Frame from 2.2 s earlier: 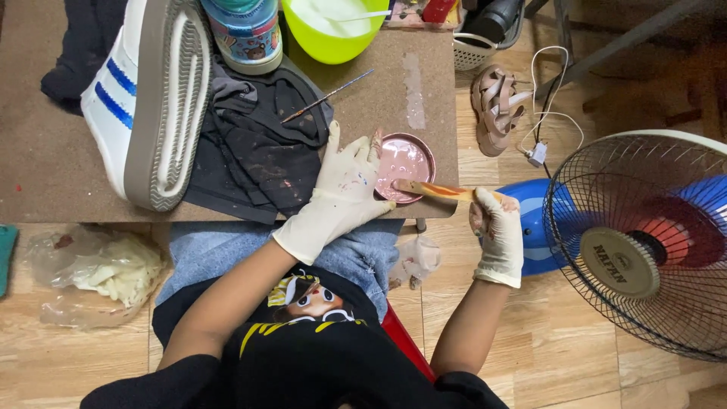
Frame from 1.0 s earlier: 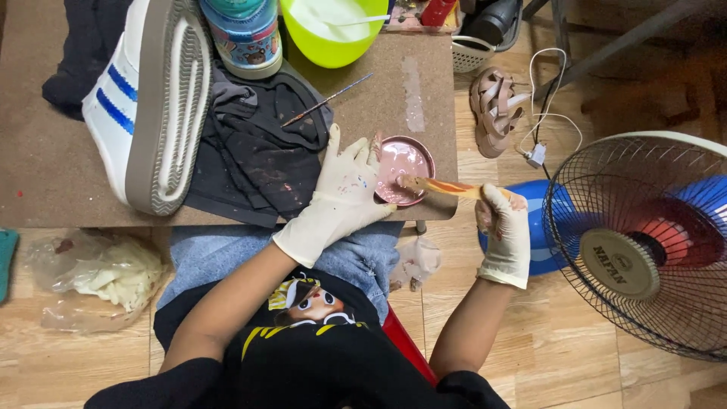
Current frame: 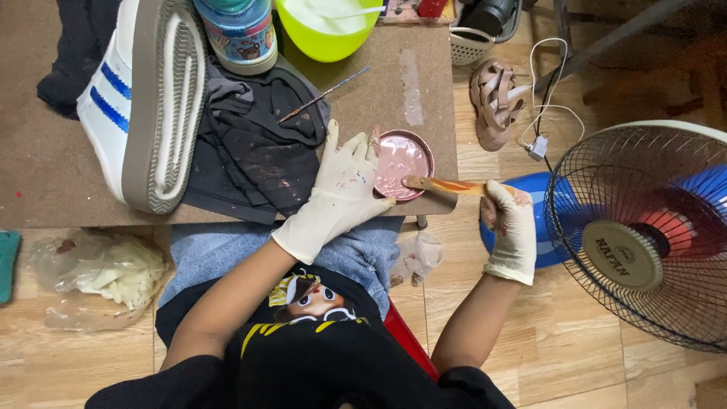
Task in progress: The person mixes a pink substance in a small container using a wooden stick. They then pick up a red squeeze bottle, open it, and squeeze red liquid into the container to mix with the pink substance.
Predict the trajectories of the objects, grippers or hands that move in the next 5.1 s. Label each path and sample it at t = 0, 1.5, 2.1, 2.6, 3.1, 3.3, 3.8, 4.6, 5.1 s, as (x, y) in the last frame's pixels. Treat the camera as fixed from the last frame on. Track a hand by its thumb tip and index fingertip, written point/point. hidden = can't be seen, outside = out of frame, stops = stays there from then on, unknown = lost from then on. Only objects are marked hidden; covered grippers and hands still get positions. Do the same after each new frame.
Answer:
left hand: (397, 203)/(376, 133) (395, 203)/(376, 139) (395, 204)/(376, 138) (395, 203)/(376, 137) (396, 207)/(378, 141) (402, 203)/(378, 139) (391, 188)/(363, 111) (345, 132)/(293, 51) (324, 135)/(282, 50)
right hand: (485, 181)/(489, 204) (479, 185)/(486, 214) (475, 181)/(480, 209) (476, 179)/(484, 207) (490, 173)/(490, 204) (493, 175)/(483, 206) (476, 181)/(472, 208) (485, 179)/(482, 215) (481, 178)/(482, 211)

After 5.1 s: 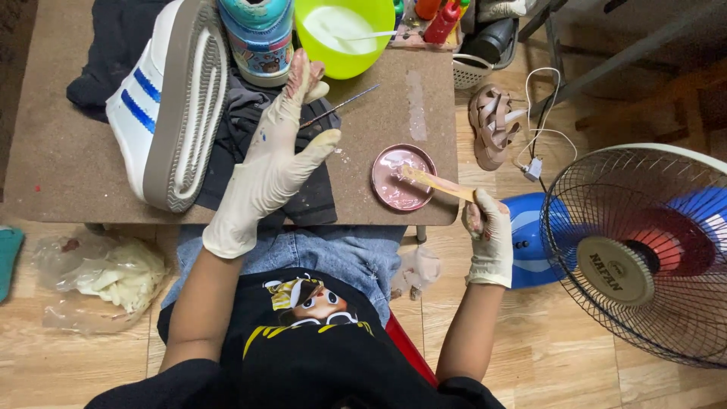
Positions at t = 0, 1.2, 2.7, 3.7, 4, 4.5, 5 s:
wooden stirring stick: (440, 184) (464, 141) (249, 169) (111, 291) (116, 298) (98, 294) (96, 305)
left hand: (336, 134)/(301, 57) (298, 125)/(261, 39) (10, 374)/outside (71, 339)/(59, 320) (114, 316)/(108, 308) (78, 357)/(74, 348) (86, 359)/(105, 331)
right hand: (478, 187)/(479, 218) (498, 160)/(483, 183) (222, 193)/(233, 207) (106, 290)/(140, 285) (108, 296)/(141, 288) (94, 277)/(131, 274) (93, 294)/(121, 286)

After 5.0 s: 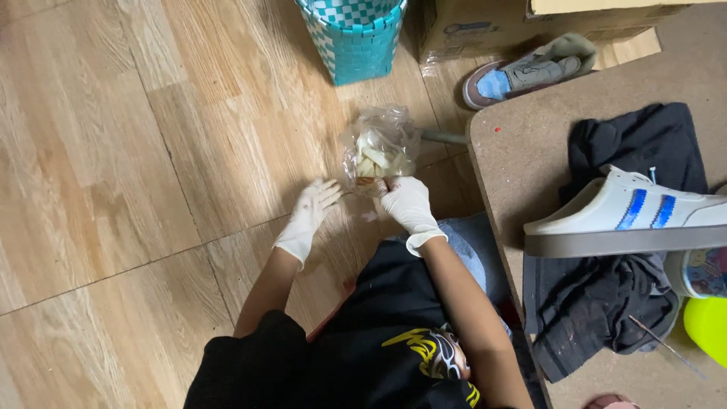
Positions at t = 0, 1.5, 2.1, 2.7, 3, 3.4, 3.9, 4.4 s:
wooden stirring stick: (369, 181) (366, 200) (367, 194) (384, 202) (387, 197) (399, 195) (449, 180) outside
left hand: (315, 181)/(332, 177) (349, 212)/(352, 194) (358, 201)/(355, 195) (360, 201)/(359, 195) (352, 198)/(348, 192) (348, 200)/(344, 185) (321, 164)/(322, 167) (331, 140)/(330, 129)
right hand: (382, 179)/(386, 189) (384, 194)/(391, 203) (388, 192)/(396, 203) (407, 200)/(415, 215) (418, 198)/(424, 216) (426, 192)/(431, 226) (489, 203)/(467, 237) outside

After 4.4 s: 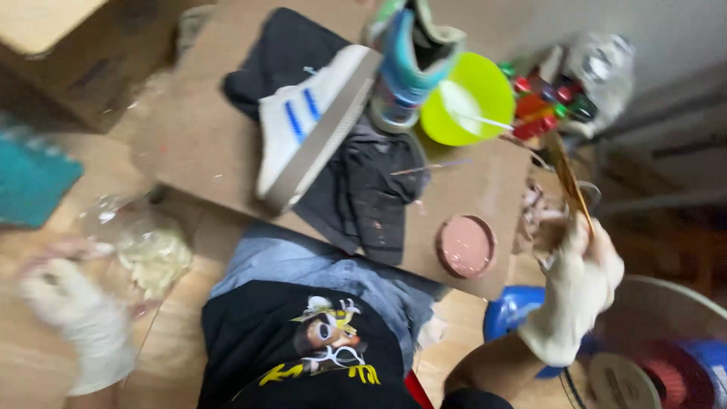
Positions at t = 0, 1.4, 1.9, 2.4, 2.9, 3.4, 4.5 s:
red squeeze bottle: (534, 125) (534, 125) (534, 125) (534, 125) (534, 125) (638, 157) (700, 164)
left hand: (73, 259)/(61, 251) (307, 176)/(296, 234) (264, 173)/(279, 220) (418, 264)/(387, 253) (407, 283)/(402, 271) (429, 279)/(423, 267) (449, 258)/(471, 225)
right hand: (581, 216)/(567, 220) (606, 240)/(646, 217) (613, 241)/(683, 223) (645, 293)/(669, 296) (602, 191)/(614, 187) (579, 172)/(596, 173) (604, 194)/(633, 197)

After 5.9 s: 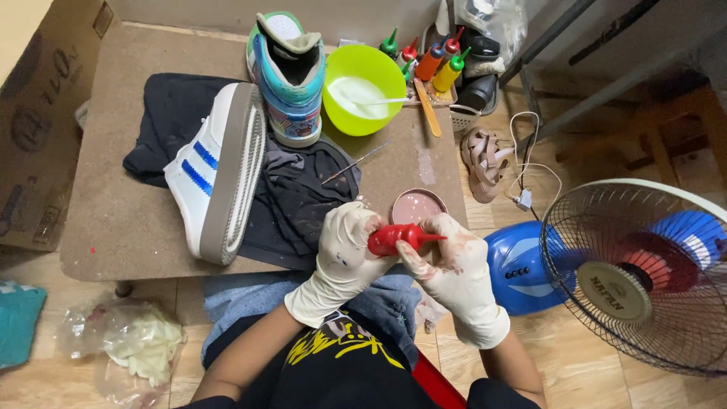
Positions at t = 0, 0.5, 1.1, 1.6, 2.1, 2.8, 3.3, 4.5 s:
red squeeze bottle: (395, 240) (412, 246) (416, 256) (440, 268) (451, 295) (451, 303) (460, 269) (403, 330)
left hand: (406, 237)/(386, 225) (411, 242)/(402, 235) (418, 271)/(410, 251) (448, 266)/(442, 268) (442, 343)/(440, 324) (425, 341)/(437, 322) (459, 273)/(431, 273) (376, 326)/(394, 336)
right hand: (399, 244)/(417, 231) (406, 239)/(434, 247) (406, 238)/(434, 257) (437, 268)/(476, 265) (448, 298)/(489, 285) (454, 314)/(467, 286) (464, 285)/(471, 257) (422, 340)/(403, 309)

